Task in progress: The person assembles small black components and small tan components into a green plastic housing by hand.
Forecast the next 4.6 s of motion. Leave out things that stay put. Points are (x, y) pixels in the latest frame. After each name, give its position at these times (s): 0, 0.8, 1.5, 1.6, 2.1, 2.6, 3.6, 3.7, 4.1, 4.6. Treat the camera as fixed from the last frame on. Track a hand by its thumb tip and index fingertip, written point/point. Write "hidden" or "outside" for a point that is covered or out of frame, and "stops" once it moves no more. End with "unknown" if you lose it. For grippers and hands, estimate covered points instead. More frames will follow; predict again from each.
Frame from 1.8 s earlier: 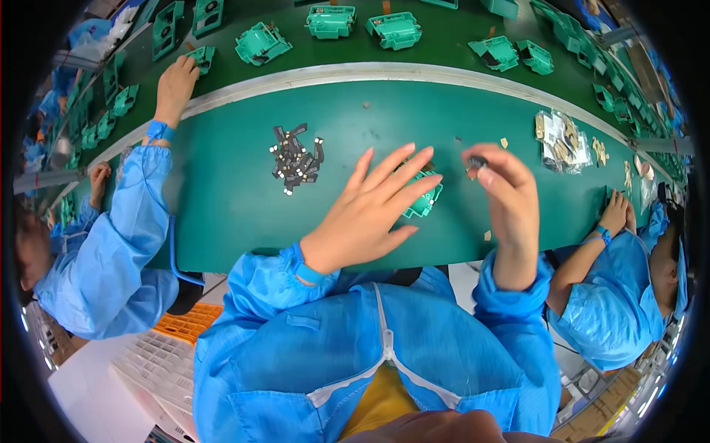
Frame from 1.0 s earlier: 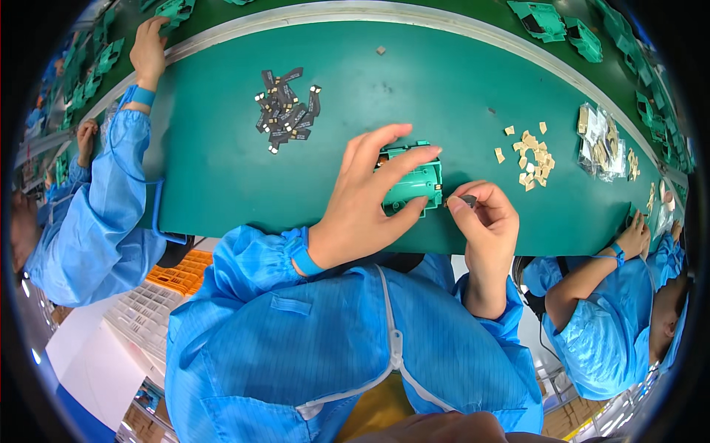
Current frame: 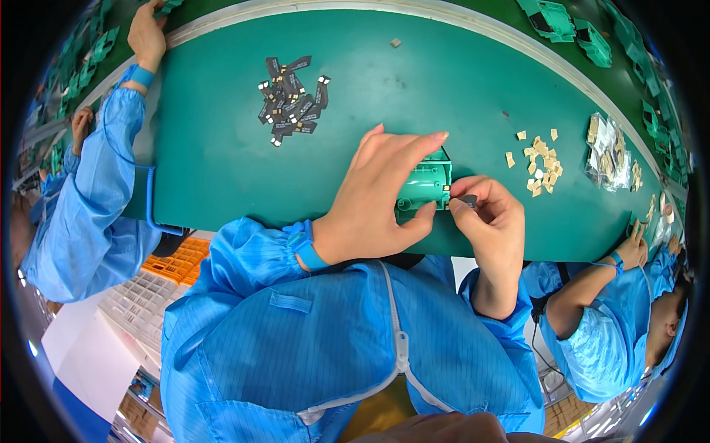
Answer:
green plastic housing: (424, 181) (429, 180) (430, 180) (430, 181) (429, 183) (425, 184) (419, 185) (414, 185) (405, 196) (407, 185)
black flex strip: (467, 200) (470, 202) (470, 201) (470, 200) (466, 202) (460, 200) (451, 191) (446, 194) (446, 207) (429, 210)
left hand: (423, 206)/(442, 139) (432, 208)/(456, 151) (433, 205)/(451, 153) (434, 205)/(450, 152) (434, 207)/(449, 158) (427, 205)/(443, 156) (421, 214)/(441, 147) (420, 210)/(429, 143) (417, 236)/(414, 149) (411, 228)/(383, 129)
right hand: (454, 206)/(461, 202) (456, 205)/(462, 205) (457, 205)/(462, 205) (456, 205)/(462, 203) (454, 211)/(461, 203) (451, 206)/(454, 199) (448, 196)/(447, 197) (450, 197)/(446, 198) (443, 211)/(438, 212) (428, 220)/(430, 214)

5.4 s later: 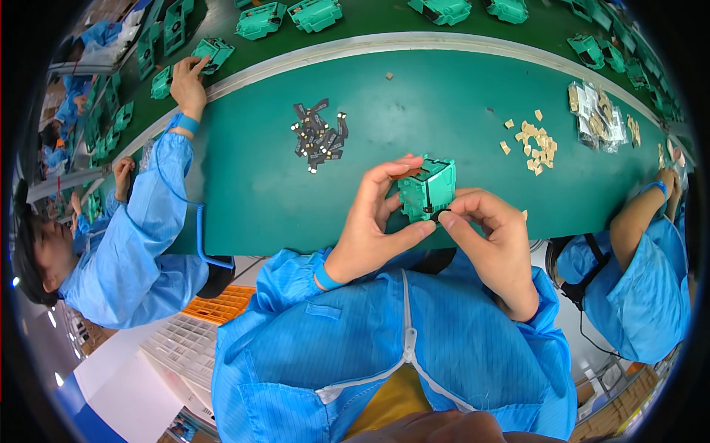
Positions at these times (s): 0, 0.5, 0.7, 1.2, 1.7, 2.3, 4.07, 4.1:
green plastic housing: (427, 188) (426, 190) (425, 189) (424, 188) (421, 186) (413, 190) (449, 157) (463, 130)
black flex strip: (437, 214) (433, 215) (432, 215) (432, 211) (447, 202) hidden hidden hidden
left hand: (428, 229)/(413, 165) (423, 230)/(412, 168) (422, 228)/(414, 169) (421, 228)/(408, 171) (420, 222)/(397, 147) (436, 213)/(407, 142) (440, 228)/(454, 219) (438, 227)/(452, 216)
right hand: (445, 219)/(446, 214) (438, 221)/(445, 215) (437, 220)/(444, 215) (437, 213)/(454, 192) (456, 180)/(450, 150) (457, 188)/(430, 144) (501, 158)/(467, 114) (515, 137)/(483, 96)

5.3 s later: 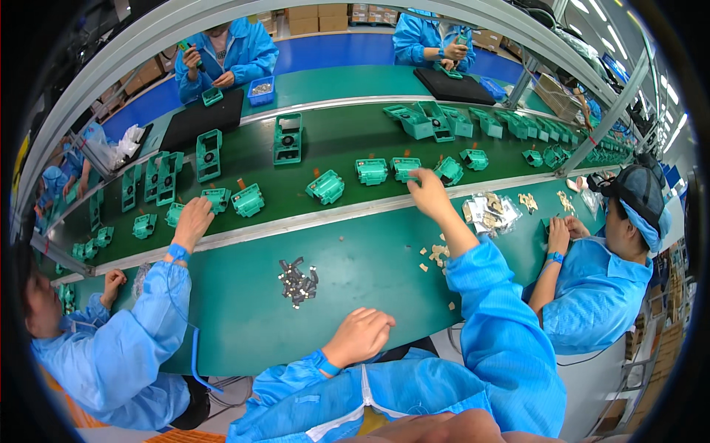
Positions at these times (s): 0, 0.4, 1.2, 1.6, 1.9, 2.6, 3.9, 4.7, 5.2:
black flex strip: hidden hidden hidden (387, 272) (396, 260) (398, 266) (400, 261) (410, 263) (414, 260)
left hand: (387, 326)/(389, 325) (385, 321)/(385, 313) (307, 255)/(300, 254) (384, 278)/(384, 265) (395, 266)/(393, 253) (392, 268)/(395, 258) (396, 268)/(396, 260) (396, 268)/(395, 264) (402, 263)/(399, 262)
right hand: (412, 178)/(412, 169) (427, 190)/(434, 187) (381, 301)/(380, 297) (395, 294)/(396, 276) (402, 263)/(401, 256) (406, 263)/(402, 259) (406, 264)/(405, 260) (412, 266)/(414, 264) (418, 262)/(423, 259)

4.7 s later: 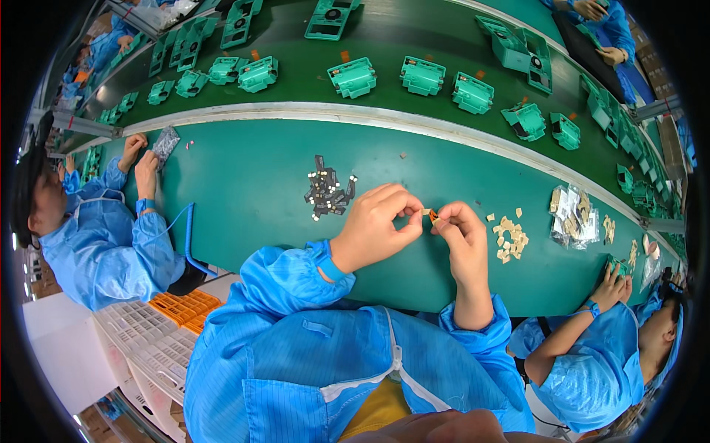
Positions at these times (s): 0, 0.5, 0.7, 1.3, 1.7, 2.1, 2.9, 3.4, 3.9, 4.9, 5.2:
black flex strip: (434, 217) (441, 216) (454, 209) (473, 198) (452, 219) (451, 216) (455, 214) (461, 215) (465, 217) (486, 205) (495, 244)
small tan backing tab: (426, 212) (433, 210) (433, 201) (513, 241) stops
left hand: (414, 215)/(415, 210) (424, 213)/(421, 210) (425, 206)/(422, 204) (447, 215)/(454, 203) (449, 208)/(455, 214) (447, 206)/(451, 214) (455, 207)/(453, 217) (461, 210)/(460, 218) (466, 208)/(465, 217) (480, 203)/(474, 211) (486, 242)/(468, 230)
right hand: (436, 221)/(439, 219) (444, 223)/(453, 221) (457, 216)/(462, 215) (476, 206)/(478, 199) (453, 226)/(461, 217) (453, 221)/(458, 214) (461, 220)/(463, 217) (464, 222)/(468, 218) (470, 222)/(475, 218) (540, 236)/(544, 233) (544, 232)/(544, 228)

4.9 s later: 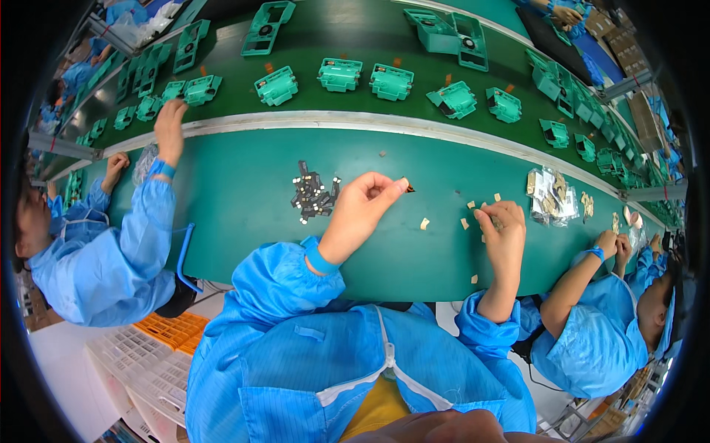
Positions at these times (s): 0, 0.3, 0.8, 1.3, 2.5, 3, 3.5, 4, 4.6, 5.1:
black flex strip: (408, 188) (422, 225) (428, 259) hidden hidden (481, 201) (471, 188) (459, 250) (453, 257) (452, 261)
green plastic housing: hidden (610, 158) (610, 158) (610, 158) (559, 143) (438, 222) (432, 253) (420, 246) stops
left hand: (400, 187)/(397, 196) (410, 225)/(389, 214) (424, 265)/(400, 228) (420, 253)/(405, 224) (401, 231)/(415, 223) (391, 203)/(394, 192) (416, 248)/(425, 208) (415, 275)/(420, 212) (421, 262)/(428, 235) (424, 262)/(428, 235)
right hand: (482, 214)/(486, 211) (486, 210)/(487, 206) (437, 247)/(427, 255) (535, 141)/(534, 128) (575, 163)/(593, 148) (456, 236)/(480, 210) (445, 245)/(466, 200) (461, 252)/(467, 250) (445, 261)/(455, 257) (442, 268)/(454, 262)

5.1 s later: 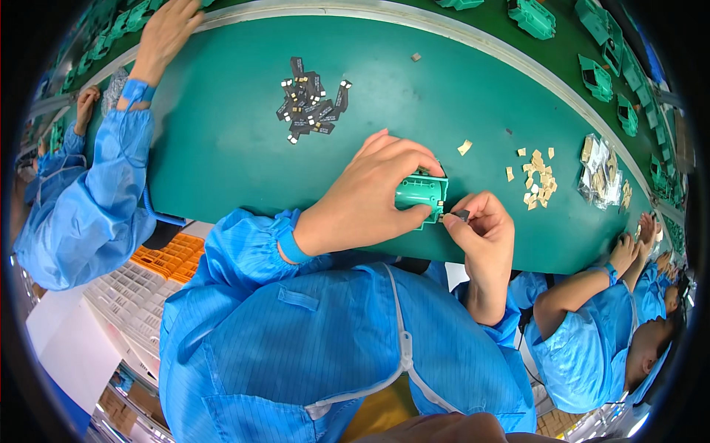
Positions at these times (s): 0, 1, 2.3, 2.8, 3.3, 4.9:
black flex strip: (460, 215) (455, 212) (450, 210) (447, 206) (444, 200) (406, 231)
green plastic housing: (420, 198) (419, 189) (420, 182) (422, 182) (420, 184) (396, 222)
left hand: (422, 208)/(434, 174) (420, 209)/(432, 172) (417, 206)/(425, 169) (416, 208)/(422, 170) (422, 210)/(414, 166) (394, 255)/(420, 196)
right hand: (445, 219)/(463, 218) (441, 217)/(457, 216) (438, 217)/(453, 213) (446, 210)/(452, 211) (444, 203)/(449, 206) (413, 239)/(420, 238)

